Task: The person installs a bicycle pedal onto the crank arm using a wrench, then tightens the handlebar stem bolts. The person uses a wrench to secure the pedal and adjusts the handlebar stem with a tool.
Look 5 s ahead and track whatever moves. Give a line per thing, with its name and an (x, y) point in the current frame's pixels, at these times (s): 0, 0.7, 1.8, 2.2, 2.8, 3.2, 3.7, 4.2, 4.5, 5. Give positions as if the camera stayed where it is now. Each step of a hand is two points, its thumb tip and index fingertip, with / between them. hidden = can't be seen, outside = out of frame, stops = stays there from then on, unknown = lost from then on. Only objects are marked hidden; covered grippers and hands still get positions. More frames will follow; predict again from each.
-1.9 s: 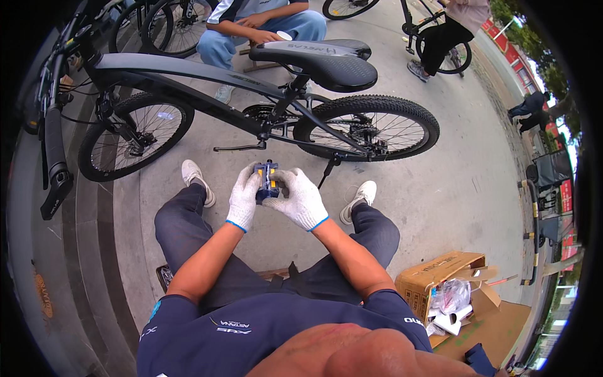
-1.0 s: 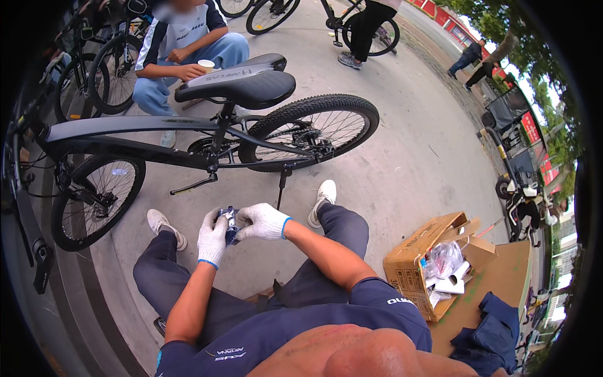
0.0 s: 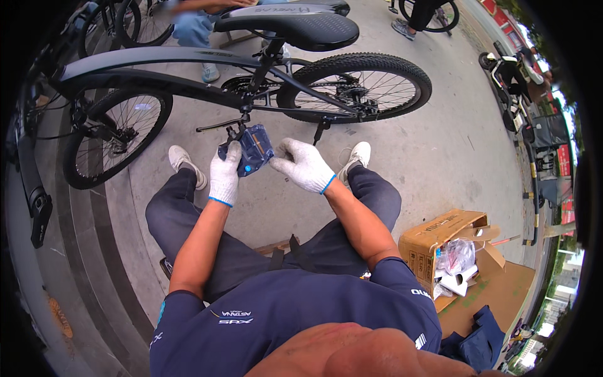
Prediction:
black bicycle pedal with yellow reflectors: (245, 153) (252, 162) (263, 184) (269, 179) (251, 171) (255, 158) (254, 164) (207, 146) (203, 144) (209, 139)
black bicycle pedal with yellow reflectors: (259, 146) (261, 154) (278, 180) (285, 179) (267, 172) (265, 153) (268, 155) (224, 142) (227, 148) (233, 148)
clear plastic pedal bag: (251, 151) (246, 161) (261, 181) (263, 182) (275, 172) (276, 158) (284, 164) (349, 112) (436, 167) (441, 264)
left hand: (236, 143)/(241, 140) (238, 147)/(253, 149) (260, 167)/(268, 162) (248, 166)/(270, 149) (237, 149)/(246, 149) (259, 164)/(249, 149) (247, 161)/(251, 139) (208, 153)/(202, 139) (201, 149)/(208, 139) (207, 143)/(215, 135)
right hand: (273, 164)/(280, 156) (279, 159)/(278, 143) (291, 132)/(291, 135) (295, 133)/(293, 130) (271, 150)/(266, 161) (278, 149)/(277, 150) (316, 124)/(311, 133) (375, 100)/(367, 108) (436, 171)/(433, 166) (435, 261)/(433, 262)

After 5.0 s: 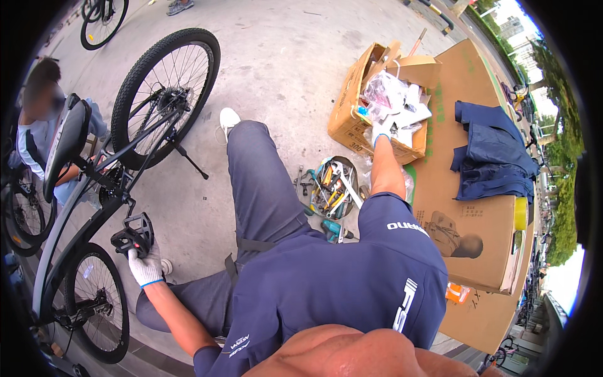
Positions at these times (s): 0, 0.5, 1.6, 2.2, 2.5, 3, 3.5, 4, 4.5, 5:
black bicycle pedal with yellow reflectors: (129, 241) (134, 233) (156, 232) (163, 220) (209, 205) (189, 207) (129, 165) (121, 181) (125, 189) (122, 189)
black bicycle pedal with yellow reflectors: (139, 231) (144, 224) (150, 226) (168, 218) (216, 208) (223, 225) stops
clear plastic pedal bag: (379, 115) (387, 100) hidden hidden hidden hidden hidden hidden hidden hidden
left hand: (131, 245)/(130, 234) (135, 238)/(133, 228) (158, 247)/(136, 233) (164, 235)/(148, 228) (140, 226)/(130, 224) (123, 225)/(124, 228) (120, 204)/(119, 208) (117, 216)/(118, 219) (146, 216)/(144, 216) (124, 224)/(128, 204)
right hand: (373, 118)/(373, 120) (168, 127)/(164, 128) (167, 234)/(150, 210) (173, 225)/(173, 204) (210, 210)/(213, 200) (189, 210)/(190, 196) (127, 161)/(122, 151) (116, 177)/(115, 169) (121, 185)/(114, 178) (115, 185)/(112, 177)

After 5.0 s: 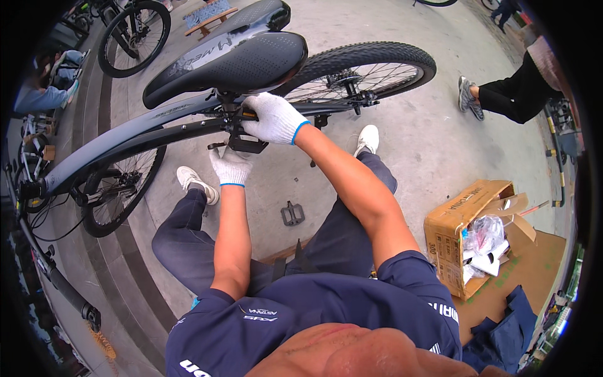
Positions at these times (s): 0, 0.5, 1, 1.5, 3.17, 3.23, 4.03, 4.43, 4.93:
black bicycle pedal with yellow reflectors: (248, 131) (255, 128) (256, 127) (253, 131) (255, 137) (256, 143) (239, 173) (241, 172) (247, 170)
dark gray mountain bike: (198, 125) (198, 125) (171, 145) (196, 131) (204, 118) stops
black crank arm: (219, 145) (211, 150) (211, 150) (211, 150) (220, 140) (222, 138) (231, 135) stops
left hand: (213, 145)/(232, 132) (128, 200)/(144, 190) (72, 275)/(42, 274) (66, 283)/(66, 293) (207, 152)/(198, 140) (209, 149)/(203, 139) (188, 116)/(187, 115) (188, 117)/(185, 114) (194, 118)/(197, 114)
right hand: (245, 122)/(246, 108) (252, 117)/(254, 104) (252, 118)/(255, 105) (247, 122)/(251, 110) (254, 131)/(256, 116) (252, 139)/(258, 125) (233, 166)/(252, 163) (235, 165)/(254, 159) (241, 164)/(260, 157)

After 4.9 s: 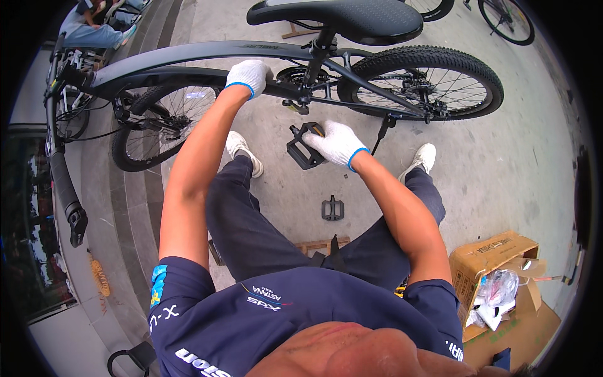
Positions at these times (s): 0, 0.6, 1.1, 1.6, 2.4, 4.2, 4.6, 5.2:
black bicycle pedal with yellow reflectors: (307, 146) (307, 143) (289, 130) (294, 134) (300, 127) (304, 124) (302, 128) (295, 123)
left hand: (264, 79)/(268, 76) (277, 84)/(275, 80) (268, 82)/(270, 76) (291, 121)/(288, 117) (281, 118)/(285, 114) (296, 120)/(285, 118) (290, 120)/(296, 118) (297, 120)/(294, 116)
right hand: (304, 137)/(323, 137) (306, 133)/(324, 137) (295, 121)/(296, 130) (287, 140)/(297, 122) (305, 131)/(312, 130) (293, 141)/(312, 124) (314, 128)/(318, 111) (311, 123)/(315, 118)

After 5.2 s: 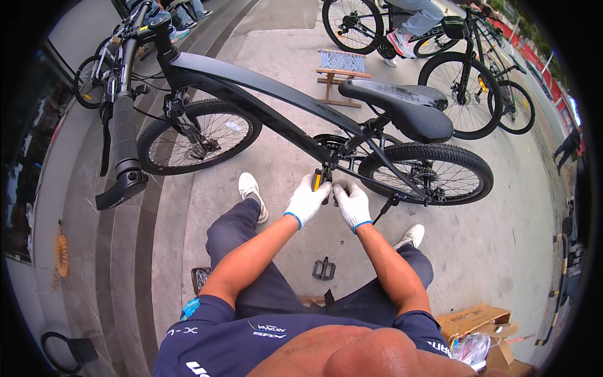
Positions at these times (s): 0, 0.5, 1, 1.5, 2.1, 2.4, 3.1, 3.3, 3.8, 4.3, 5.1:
left hand: (325, 182)/(320, 177) (322, 178)/(322, 180) (327, 183)/(318, 178) (328, 186)/(319, 179) (328, 186)/(319, 183) (313, 178)/(307, 176) (310, 177)/(302, 173) (325, 184)/(316, 180) (322, 184)/(314, 180) (321, 185)/(313, 179) (316, 182)/(318, 183)

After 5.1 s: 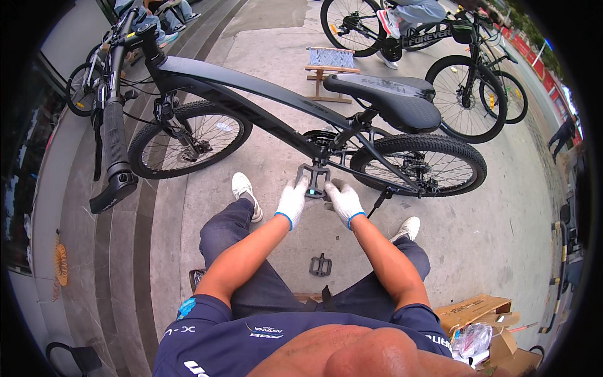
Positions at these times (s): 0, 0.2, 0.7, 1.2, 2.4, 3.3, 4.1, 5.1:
black bicycle pedal with yellow reflectors: (313, 181) (313, 179) (312, 179) (314, 180) (364, 197) (311, 197) stops
black bicycle pedal with yellow reflectors: (320, 266) (320, 266) (320, 266) (320, 266) (320, 266) (321, 262) (418, 226) (340, 72)
black crank arm: (318, 163) (318, 163) (318, 163) (318, 163) (339, 176) (317, 175) stops
left hand: (308, 178)/(310, 179) (303, 176)/(295, 173) (304, 175)/(298, 175) (303, 173)/(293, 170) (294, 170)/(291, 160) (281, 159)/(285, 156) (293, 138)/(294, 136) (330, 126)/(329, 127)
right hand: (328, 184)/(330, 180) (322, 184)/(324, 179) (322, 183)/(323, 179) (326, 182)/(325, 178) (366, 199)/(362, 205) (328, 266)/(332, 266) (392, 202)/(391, 197) (345, 84)/(350, 80)

